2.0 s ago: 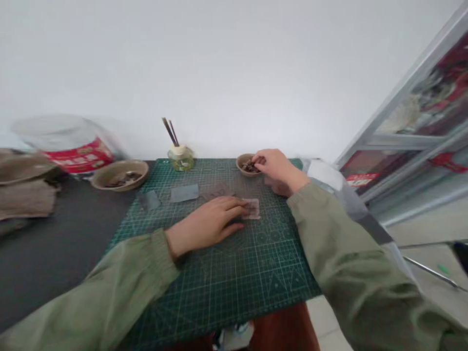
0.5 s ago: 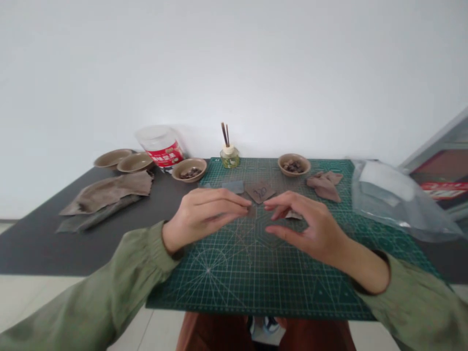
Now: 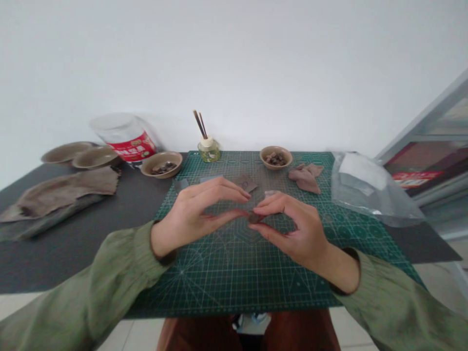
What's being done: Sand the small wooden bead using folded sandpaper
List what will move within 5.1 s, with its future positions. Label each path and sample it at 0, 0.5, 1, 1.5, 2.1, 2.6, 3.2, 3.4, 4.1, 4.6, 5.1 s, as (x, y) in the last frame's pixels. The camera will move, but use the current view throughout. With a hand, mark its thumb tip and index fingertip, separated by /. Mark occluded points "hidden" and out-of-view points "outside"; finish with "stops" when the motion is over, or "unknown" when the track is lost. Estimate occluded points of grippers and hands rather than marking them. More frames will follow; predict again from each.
small light wooden bead: hidden hidden hidden (267, 196) hidden hidden hidden hidden hidden (276, 187) (275, 187)
dark wooden bead: (253, 216) (261, 214) (264, 210) (266, 199) (264, 201) (260, 205) (261, 205) (247, 191) hidden hidden hidden
worn dusty whitish sandpaper piece: (272, 196) (272, 196) (272, 196) (272, 196) (272, 196) (272, 196) (272, 196) (272, 196) (272, 196) (272, 196) (268, 209)
brown sandpaper marked 320: (246, 185) (246, 185) (239, 178) stops
left hand: (244, 215)/(246, 205) (237, 207)/(244, 199) (235, 192)/(237, 192) (265, 207)/(266, 193) (261, 206)/(263, 198) (260, 210)/(260, 201) (262, 213)/(259, 203) (244, 196)/(242, 188) (174, 166)/(169, 162) (269, 207)/(270, 187) (271, 224)/(267, 199)
right hand: (251, 229)/(258, 220) (257, 225)/(269, 220) (262, 221)/(268, 215) (268, 195)/(265, 194) (263, 203)/(261, 200) (261, 205)/(257, 201) (264, 203)/(263, 197) (270, 194)/(265, 196) (271, 194)/(268, 196) (275, 189)/(278, 185) (274, 191)/(272, 187)

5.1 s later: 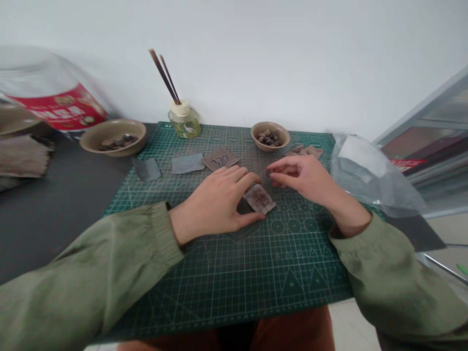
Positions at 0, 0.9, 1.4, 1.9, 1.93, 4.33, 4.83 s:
small light wooden bead: (269, 173) (271, 168) (269, 179) (256, 193) (256, 193) (253, 194) (251, 195)
worn dusty whitish sandpaper piece: (260, 199) (256, 169) (251, 193) stops
left hand: (263, 216)/(259, 187) (252, 168)/(255, 173) (254, 203)/(255, 185) (252, 206)/(249, 198) (251, 206)/(249, 198) unknown
right hand: (268, 177)/(266, 173) (270, 168)/(270, 171) (270, 182)/(271, 178) (259, 196)/(260, 192) (259, 196)/(260, 192) (253, 200)/(253, 195) (254, 199)/(255, 195)

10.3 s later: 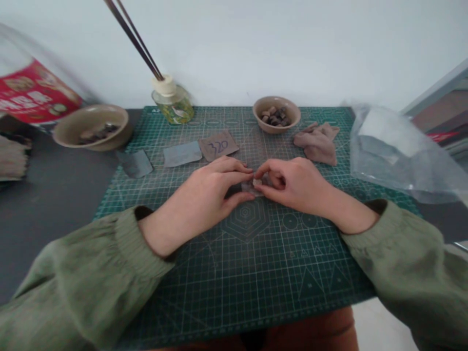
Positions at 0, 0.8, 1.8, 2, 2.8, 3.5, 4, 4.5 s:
light blue-grey sandpaper piece: (182, 154) (182, 154) (200, 149) (209, 147) (212, 143) (223, 131) (224, 129) hidden
dark blue-grey sandpaper piece: (135, 164) (135, 164) hidden hidden (184, 117) (222, 125) stops
brown sandpaper marked 320: (219, 146) (219, 146) (219, 146) (219, 146) (219, 146) (230, 127) stops
left hand: (254, 195)/(257, 182) (240, 187)/(246, 169) (200, 159)/(190, 139) (200, 157)/(189, 132) (189, 132)/(184, 109) (222, 139)/(224, 123) (242, 177)/(243, 165) (259, 195)/(260, 181)

